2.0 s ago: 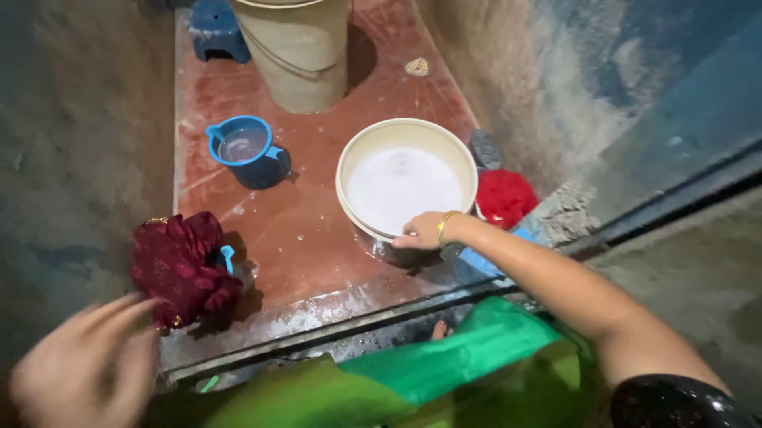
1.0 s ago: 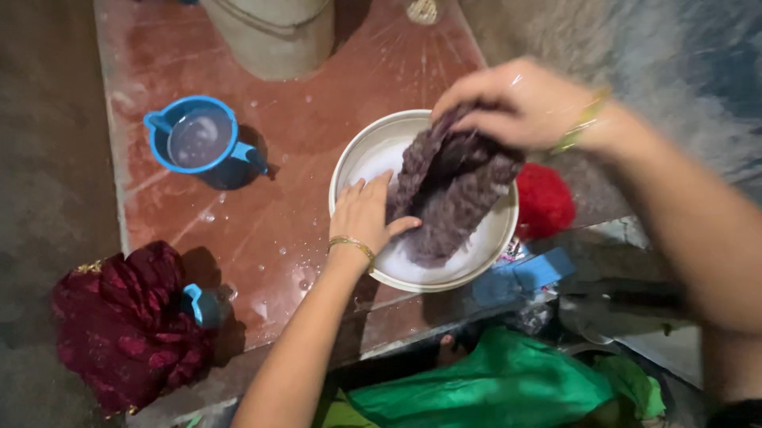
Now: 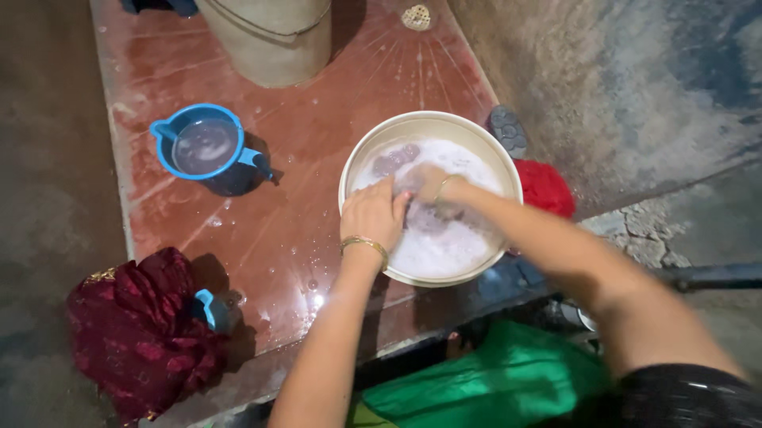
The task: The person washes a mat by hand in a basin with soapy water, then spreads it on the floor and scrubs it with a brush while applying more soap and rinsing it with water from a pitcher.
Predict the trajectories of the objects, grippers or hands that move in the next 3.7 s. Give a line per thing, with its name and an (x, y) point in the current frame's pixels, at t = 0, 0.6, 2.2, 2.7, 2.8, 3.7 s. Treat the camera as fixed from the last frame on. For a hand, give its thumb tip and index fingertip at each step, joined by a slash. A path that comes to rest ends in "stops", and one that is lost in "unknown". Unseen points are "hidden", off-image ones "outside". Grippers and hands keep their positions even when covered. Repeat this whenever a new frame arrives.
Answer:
round purple woven mat: (411, 172) (459, 180) (459, 51) (317, 109) (314, 129) (305, 195)
cream bucket of soapy water: (430, 199) (430, 199) (430, 199) (430, 199) (430, 199) (443, 71)
blue plastic pitcher: (211, 149) (211, 149) (211, 149) (166, 139) (156, 128) (156, 128)
left hand: (401, 199)/(390, 190) (394, 222)/(387, 176) (256, 165)/(295, 173) (170, 172)/(184, 163) (165, 174)/(178, 168) (322, 269)/(331, 232)
right hand: (414, 195)/(405, 193) (487, 125)/(480, 121) (441, 64)/(435, 48) (368, 96)/(348, 63) unknown

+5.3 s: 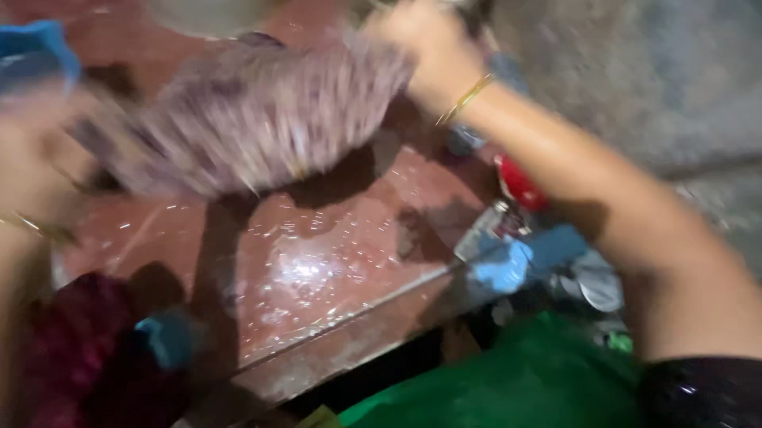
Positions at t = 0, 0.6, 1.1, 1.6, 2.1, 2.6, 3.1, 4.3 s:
round purple woven mat: (250, 119) (287, 170) (303, 184) (284, 175) (287, 185) (299, 158) (300, 176) (300, 176)
small blue soap piece: hidden hidden hidden hidden (300, 199) (259, 205) (260, 206) hidden
right hand: (395, 68)/(376, 57) (525, 243)/(515, 227) (476, 239)/(478, 221) (473, 223)/(471, 212) (313, 205)/(307, 187) (282, 229)/(276, 189) (273, 248)/(264, 201) (274, 122)/(292, 87)

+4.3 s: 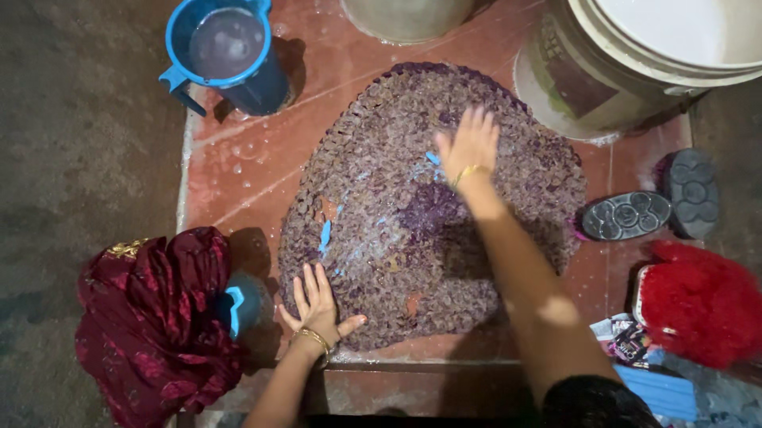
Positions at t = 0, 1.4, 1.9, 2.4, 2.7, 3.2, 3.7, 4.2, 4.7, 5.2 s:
right hand: (427, 140)/(459, 110) (329, 221)/(320, 210) (434, 268)/(427, 245) (361, 308)/(361, 256) (456, 210)/(469, 176) (444, 252)/(451, 213) (448, 248)/(450, 215) (316, 208)/(319, 172) (450, 189)/(459, 155) (393, 154)/(422, 140)

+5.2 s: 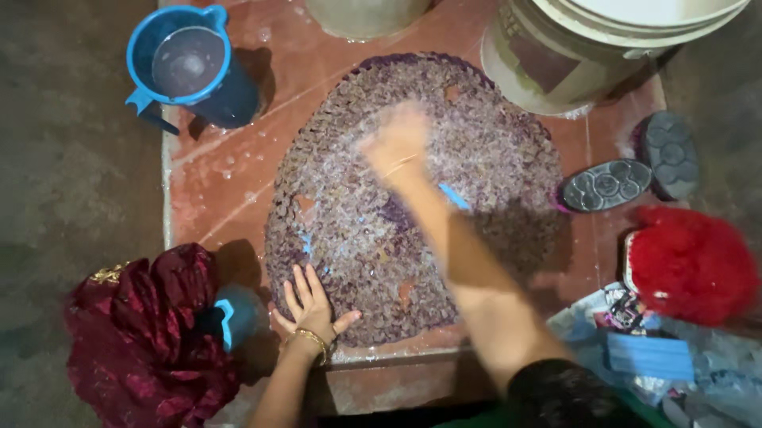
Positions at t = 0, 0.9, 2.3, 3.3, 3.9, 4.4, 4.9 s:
round purple woven mat: (413, 199) (413, 199) (413, 199) (434, 224) (428, 228) stops
left hand: (360, 319)/(304, 266) (360, 316)/(304, 263) (356, 317)/(299, 264) (410, 318)/(395, 307) (408, 321)/(393, 303) (410, 312)/(391, 306) (404, 302)/(391, 280)
right hand: (368, 149)/(396, 132) (431, 159)/(443, 123) (391, 269)/(387, 228) (367, 203)/(358, 200) (315, 257)/(305, 223) (315, 268)/(302, 233) (358, 246)/(334, 232)

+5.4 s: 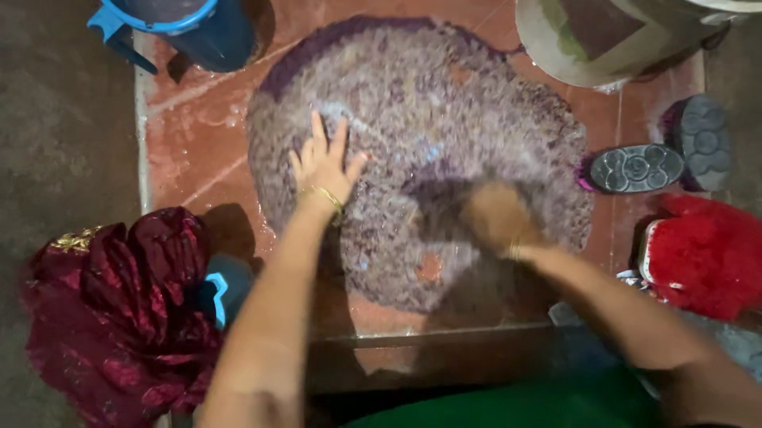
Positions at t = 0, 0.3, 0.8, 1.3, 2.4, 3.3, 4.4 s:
round purple woven mat: (419, 160) (433, 130) (433, 130) (433, 130) (433, 130) (432, 134) (448, 149)
grey scrub brush with pink bristles: (635, 169) (635, 169) (635, 169) (635, 169) (635, 169) (635, 169) (477, 163)
left hand: (366, 164)/(343, 125) (350, 229)/(324, 197) (361, 251)/(329, 219) (363, 262)/(316, 228) (360, 258)/(325, 227) (361, 259)/(326, 225) (354, 268)/(323, 237)
right hand: (479, 211)/(486, 212) (448, 134)/(453, 124) (430, 196)/(464, 173) (380, 190)/(412, 152) (411, 216)/(420, 179) (602, 211)/(611, 203) (437, 192)/(444, 162)

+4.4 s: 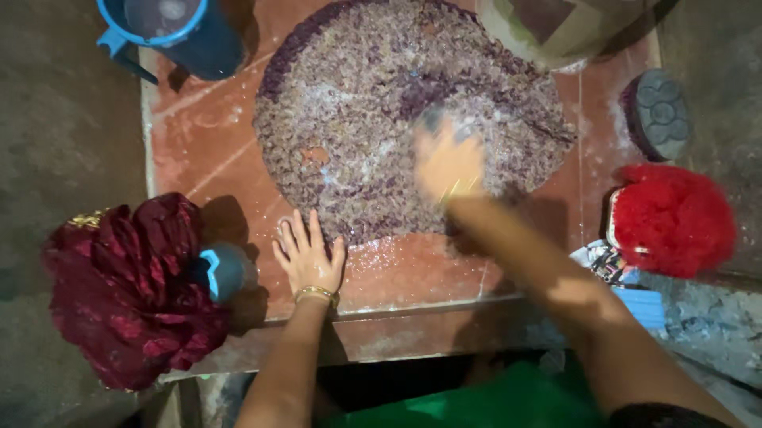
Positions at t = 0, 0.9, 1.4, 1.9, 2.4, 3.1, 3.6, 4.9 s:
round purple woven mat: (407, 121) (407, 121) (407, 121) (407, 121) (407, 121) (424, 118) (406, 140) (376, 146)
grey scrub brush with pink bristles: (438, 128) (460, 160) (358, 219) (339, 179) (426, 95) (437, 242) (413, 227) (403, 257)
left hand: (341, 241)/(310, 212) (341, 239)/(316, 219) (340, 245)/(318, 223) (337, 249)/(311, 225) (332, 250)/(314, 232) (411, 246)/(408, 225) (342, 246)/(337, 246) (368, 257)/(341, 194)
right hand: (411, 164)/(417, 136) (441, 184)/(446, 157) (386, 181)/(398, 147) (355, 174)/(344, 146) (407, 145)/(402, 118) (444, 261)/(441, 229) (434, 253)/(421, 231) (437, 247)/(430, 229)

